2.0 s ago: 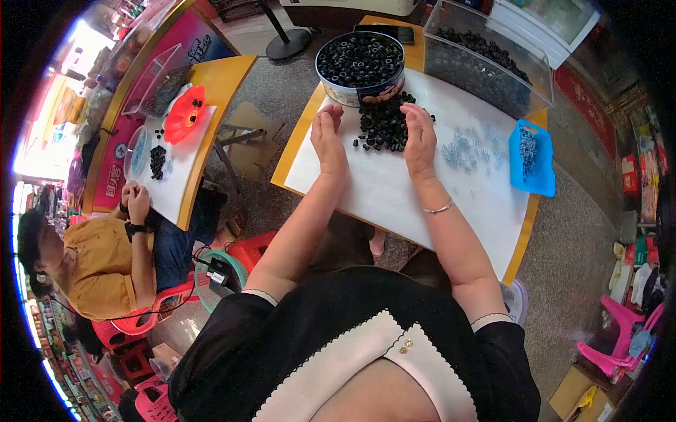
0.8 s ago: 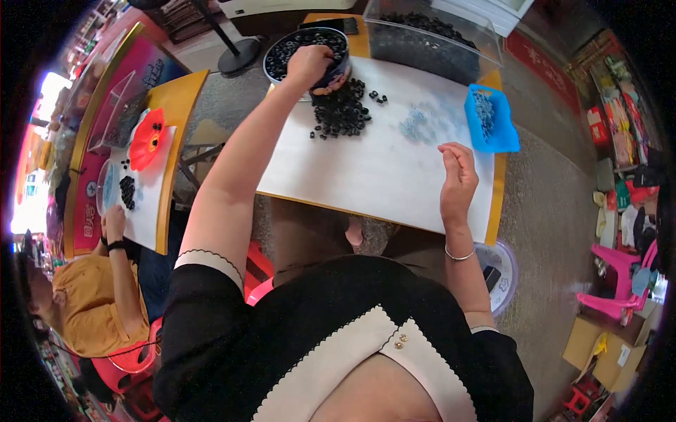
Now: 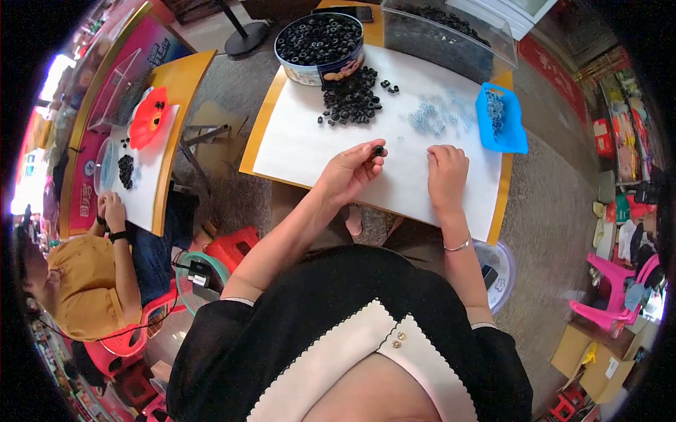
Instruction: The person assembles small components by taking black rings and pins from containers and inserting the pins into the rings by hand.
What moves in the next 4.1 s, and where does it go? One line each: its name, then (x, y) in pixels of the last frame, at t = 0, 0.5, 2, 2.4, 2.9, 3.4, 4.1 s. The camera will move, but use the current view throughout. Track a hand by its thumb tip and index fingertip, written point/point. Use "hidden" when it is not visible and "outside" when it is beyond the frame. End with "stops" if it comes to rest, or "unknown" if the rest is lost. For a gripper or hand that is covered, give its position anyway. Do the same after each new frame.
black plastic ring: (378, 151) (384, 159) (355, 143) (357, 142) (357, 142) (362, 143) (368, 150)
left hand: (369, 148)/(381, 140) (376, 159)/(383, 151) (347, 143)/(356, 135) (349, 143)/(357, 135) (349, 144)/(358, 135) (353, 144)/(361, 136) (365, 152)/(369, 142)
right hand: (429, 156)/(430, 151) (394, 164)/(394, 160) (375, 122)/(372, 117) (383, 138)/(377, 128) (381, 144)/(375, 135) (372, 146)/(372, 137) (374, 157)/(376, 148)

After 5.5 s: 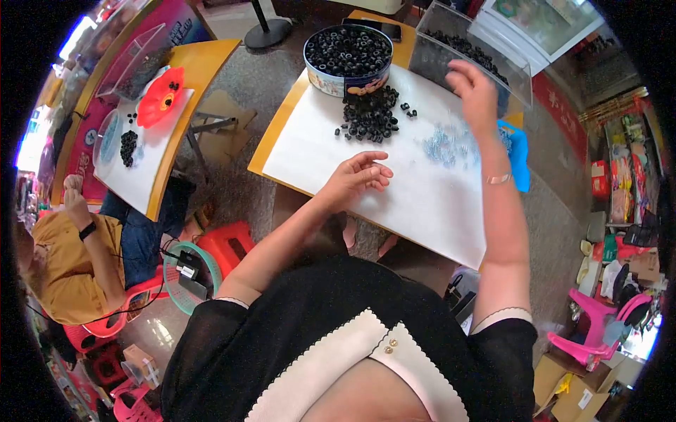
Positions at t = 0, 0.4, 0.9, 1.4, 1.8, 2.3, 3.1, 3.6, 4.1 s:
black plastic ring: hidden hidden hidden (381, 158) (378, 164) (385, 167) (376, 165) (383, 168) (388, 181)
left hand: (379, 169)/(385, 156) (377, 170)/(384, 159) (376, 166)/(385, 158) (371, 157)/(380, 158) (370, 160)/(380, 159) (375, 166)/(381, 160) (369, 166)/(375, 158) (377, 169)/(383, 162) (384, 184)/(392, 181)
right hand: (452, 76)/(451, 65) (424, 63)/(423, 59) (389, 127)/(388, 118) (383, 165)/(383, 151) (384, 170)/(383, 156) (383, 178)/(387, 163) (453, 188)/(455, 182) (391, 175)/(392, 169) (389, 183)/(392, 176)

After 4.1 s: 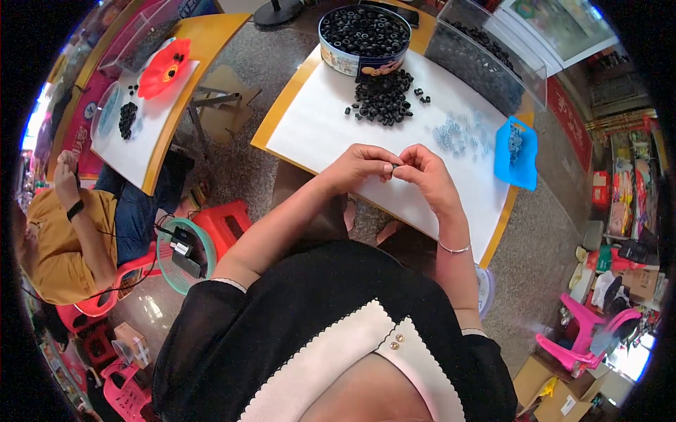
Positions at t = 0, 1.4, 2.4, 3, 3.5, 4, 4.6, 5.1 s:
black plastic ring: (395, 166) (385, 147) (388, 149) (392, 160) (392, 159) (394, 155) hidden hidden
small black insert: hidden (407, 124) (392, 151) hidden hidden hidden hidden hidden
left hand: (391, 168)/(399, 166) (377, 147)/(386, 141) (382, 151)/(388, 144) (388, 158)/(384, 128) (388, 159)/(387, 130) (386, 153)/(389, 133) (385, 151)/(393, 141) (386, 153)/(394, 143)
right hand: (397, 168)/(400, 161) (413, 121)/(406, 115) (397, 158)/(398, 151) (397, 168)/(390, 151) (391, 165)/(388, 152) (401, 160)/(398, 145) (480, 29)/(486, 20) (363, 48)/(363, 45)

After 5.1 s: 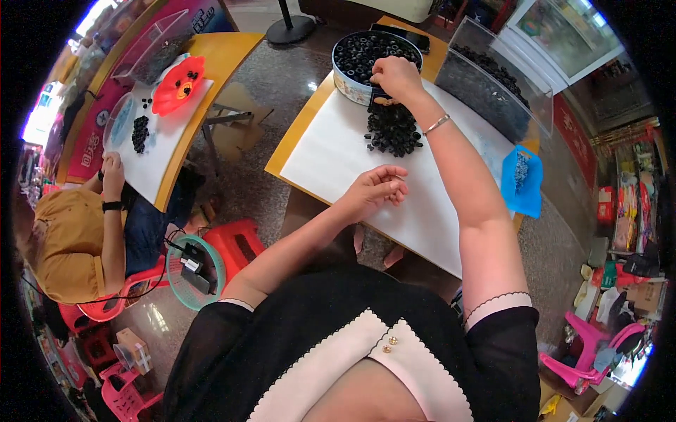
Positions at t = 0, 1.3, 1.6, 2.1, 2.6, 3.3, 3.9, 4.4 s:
black plastic ring: hidden (401, 186) (386, 167) (389, 172) (397, 179) stops
small black insert: hidden hidden hidden hidden hidden (420, 143) (410, 169) (404, 175)
left hand: (396, 184)/(404, 173) (394, 183)/(401, 176) (381, 168)/(389, 160) (384, 172)/(393, 161) (392, 180)/(399, 173) (386, 171)/(393, 166) (387, 171)/(395, 165) (390, 175)/(396, 168)
right hand: (375, 75)/(376, 72) (405, 196)/(408, 180) (439, 204)/(439, 196) (433, 181)/(434, 176) (404, 185)/(406, 181) (424, 146)/(423, 140) (415, 169)/(411, 157) (406, 182)/(408, 174)

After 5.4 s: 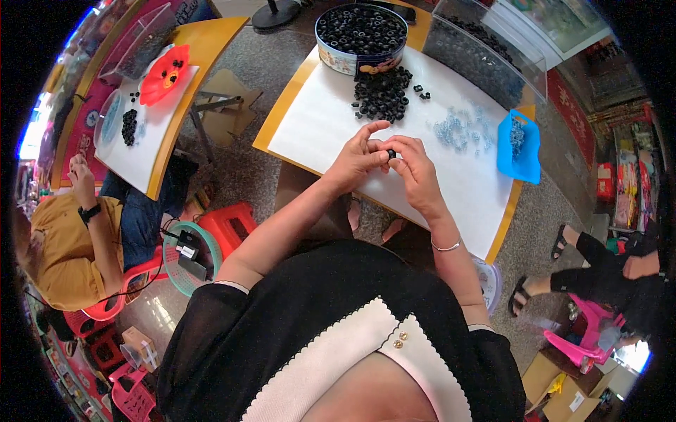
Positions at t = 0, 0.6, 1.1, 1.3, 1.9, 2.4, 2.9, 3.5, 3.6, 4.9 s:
left hand: (389, 154)/(386, 126) (383, 146)/(387, 126) (386, 145)/(395, 132) (382, 143)/(391, 132) (376, 136)/(385, 128) (377, 138)/(382, 132) (371, 137)/(378, 132) (371, 138)/(379, 134) (371, 138)/(379, 134) (385, 151)/(392, 146)
right hand: (395, 161)/(387, 147) (392, 158)/(387, 141) (493, 26)/(500, 19) (429, 46)/(431, 41) (391, 120)/(390, 113) (396, 151)/(397, 138) (457, 162)/(459, 155) (454, 171)/(453, 165) (454, 169)/(455, 163) (397, 154)/(398, 148)

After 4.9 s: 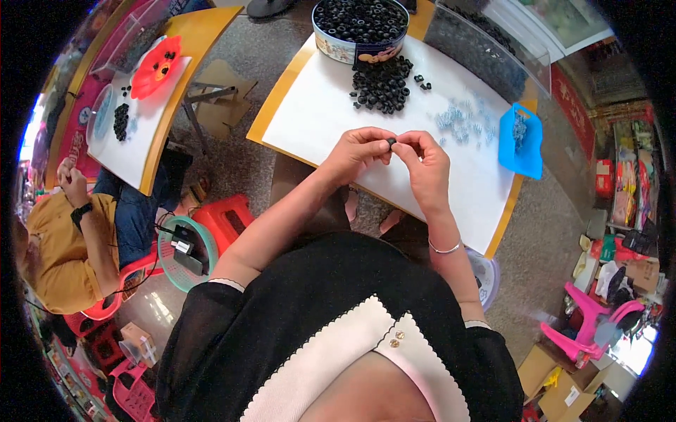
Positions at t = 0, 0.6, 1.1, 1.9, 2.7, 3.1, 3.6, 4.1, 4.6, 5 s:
small black insert: hidden hidden (371, 95) (390, 136) hidden hidden hidden (402, 140) hidden hidden
left hand: (385, 142)/(392, 137) (373, 137)/(383, 133) (372, 137)/(384, 132) (380, 135)/(387, 126) (389, 145)/(387, 114) (389, 148)/(391, 119) (387, 144)/(391, 120) (385, 140)/(391, 131) (389, 144)/(393, 134) (391, 146)/(391, 118)
right hand: (398, 146)/(399, 141) (390, 107)/(388, 102) (378, 100)/(372, 93) (397, 138)/(395, 131) (395, 152)/(388, 138) (397, 157)/(389, 142) (392, 154)/(389, 138) (406, 147)/(407, 139) (401, 151)/(403, 142) (398, 157)/(392, 142)

